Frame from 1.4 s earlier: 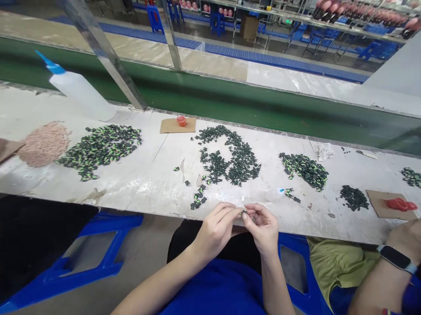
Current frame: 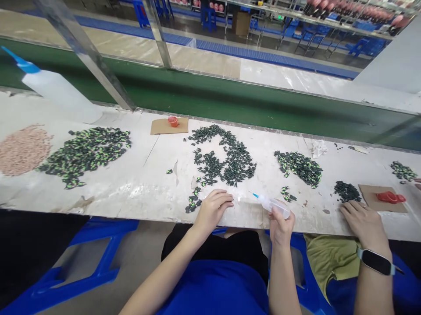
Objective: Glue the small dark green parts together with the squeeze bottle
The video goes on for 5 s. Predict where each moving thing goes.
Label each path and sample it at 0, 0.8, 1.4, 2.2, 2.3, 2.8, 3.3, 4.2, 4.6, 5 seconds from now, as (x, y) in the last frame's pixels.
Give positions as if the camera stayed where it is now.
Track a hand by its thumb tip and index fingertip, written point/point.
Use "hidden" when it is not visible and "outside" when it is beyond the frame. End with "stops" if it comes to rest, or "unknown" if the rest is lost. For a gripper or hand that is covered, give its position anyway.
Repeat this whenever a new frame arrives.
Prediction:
small glue squeeze bottle with blue tip: (274, 207) (253, 203) (253, 203) (275, 198) (273, 192) (272, 182) stops
left hand: (233, 201)/(234, 203) (229, 201)/(230, 194) (229, 200)/(230, 198) (229, 200)/(230, 197) (228, 200)/(230, 195) (227, 199)/(229, 196) (221, 196)/(223, 188) (221, 198)/(224, 191) (221, 201)/(228, 197) (224, 208)/(234, 202)
right hand: (272, 205)/(271, 202) (251, 200)/(253, 209) (252, 200)/(256, 211) (273, 198)/(274, 200) (270, 194)/(280, 195) (270, 192)/(288, 187) (237, 184)/(237, 186) (229, 200)/(227, 198) (227, 202)/(231, 201) (232, 207)/(246, 203)

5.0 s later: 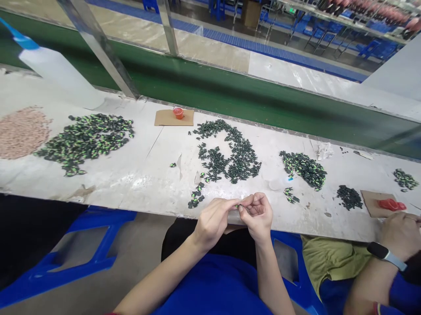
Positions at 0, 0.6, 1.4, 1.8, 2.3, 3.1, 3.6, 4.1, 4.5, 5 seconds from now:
small glue squeeze bottle with blue tip: (278, 184) (278, 184) (276, 186) (281, 197) (268, 202) (260, 201) (260, 201) (261, 201) (277, 190) (273, 184)
left hand: (230, 206)/(241, 202) (252, 219)/(262, 213) (202, 180)/(205, 184) (230, 191)/(230, 193) (230, 198)/(236, 196) (232, 198)/(235, 195) (232, 198)/(234, 195) (232, 198)/(234, 196) (231, 198)/(235, 195) (233, 197)/(236, 193)
right hand: (238, 206)/(252, 203) (254, 214)/(263, 206) (269, 186)/(277, 183) (276, 199)/(280, 196) (266, 198)/(267, 200) (257, 196)/(258, 202) (258, 196)/(260, 203) (259, 196)/(263, 204) (270, 191)/(286, 196) (255, 194)/(256, 190)

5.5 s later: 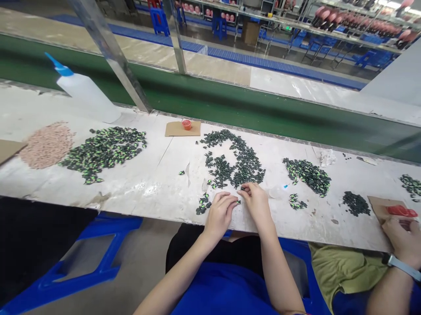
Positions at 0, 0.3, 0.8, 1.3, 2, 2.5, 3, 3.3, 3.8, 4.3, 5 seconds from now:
small glue squeeze bottle with blue tip: (277, 191) (277, 191) (277, 191) (277, 191) (277, 191) (277, 191) (276, 196) (276, 206) (266, 209) stops
small dark and lime green part: (239, 202) (237, 200) (236, 201) (242, 208) (250, 217) (290, 203) hidden hidden hidden hidden hidden
left hand: (235, 202)/(240, 201) (233, 200)/(236, 199) (230, 201)/(236, 200) (234, 206)/(242, 207) (243, 217)/(255, 216) (212, 189)/(208, 187) (213, 188)/(215, 187) (235, 204)/(239, 199) (236, 206)/(239, 195) (236, 205)/(238, 198) (236, 206)/(238, 201)
right hand: (238, 189)/(239, 189) (246, 193)/(246, 193) (238, 200)/(238, 201) (244, 210)/(243, 209) (249, 217)/(255, 212) (294, 201)/(295, 203) (266, 197)/(273, 192) (269, 208)/(269, 202) (263, 204)/(260, 210) stops

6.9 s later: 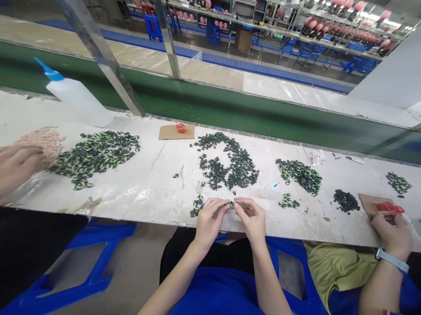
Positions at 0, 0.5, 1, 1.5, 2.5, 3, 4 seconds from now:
small glue squeeze bottle with blue tip: (268, 190) (268, 190) (268, 190) (268, 190) (268, 190) (268, 190) (271, 205)
small dark and lime green part: (232, 204) (233, 208) (238, 211) (241, 217) (239, 216) (258, 208) hidden
left hand: (228, 205)/(232, 203) (228, 207)/(235, 208) (229, 209)/(238, 210) (229, 214)/(241, 218) (231, 211)/(238, 215) (233, 204)/(238, 196) (235, 209)/(233, 206)
right hand: (234, 204)/(234, 204) (236, 208)/(236, 210) (239, 214)/(238, 212) (241, 217)/(244, 211) (238, 216)/(241, 203) (260, 210)/(261, 206) (276, 202)/(272, 203)

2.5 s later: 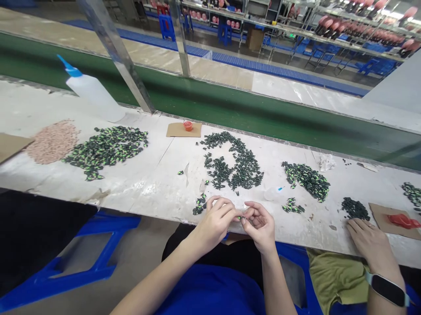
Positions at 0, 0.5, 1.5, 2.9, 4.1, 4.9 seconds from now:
small glue squeeze bottle with blue tip: (271, 193) (271, 193) (275, 209) (260, 208) (274, 199) (271, 193)
small dark and lime green part: (241, 218) (261, 211) hidden hidden hidden hidden
left hand: (233, 213)/(240, 217) (236, 205)/(241, 197) (238, 210)/(236, 207) (234, 207)/(238, 198) (234, 208)/(237, 195) (231, 207)/(236, 206)
right hand: (240, 218)/(244, 205) (264, 214)/(264, 209) (280, 207)/(276, 207) (260, 205)/(259, 213) (270, 203)/(280, 208) (240, 193)/(234, 191)

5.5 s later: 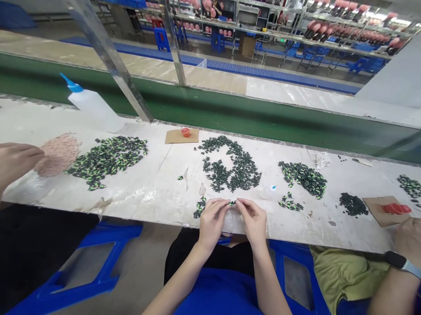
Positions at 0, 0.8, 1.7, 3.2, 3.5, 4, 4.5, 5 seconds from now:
small glue squeeze bottle with blue tip: (268, 192) (268, 192) (268, 192) (260, 208) (257, 206) (258, 206) (257, 206) (274, 199)
small dark and lime green part: (232, 203) (235, 208) (245, 212) hidden hidden hidden hidden hidden
small dark and lime green part: (180, 178) (180, 178) (180, 178) (235, 205) stops
right hand: (237, 202)/(235, 201) (237, 211)/(239, 205) (248, 215)/(246, 212) (259, 204)/(257, 211) (257, 203)/(255, 209) (257, 202)/(256, 211) (257, 202)/(257, 212) (271, 200)/(277, 202)

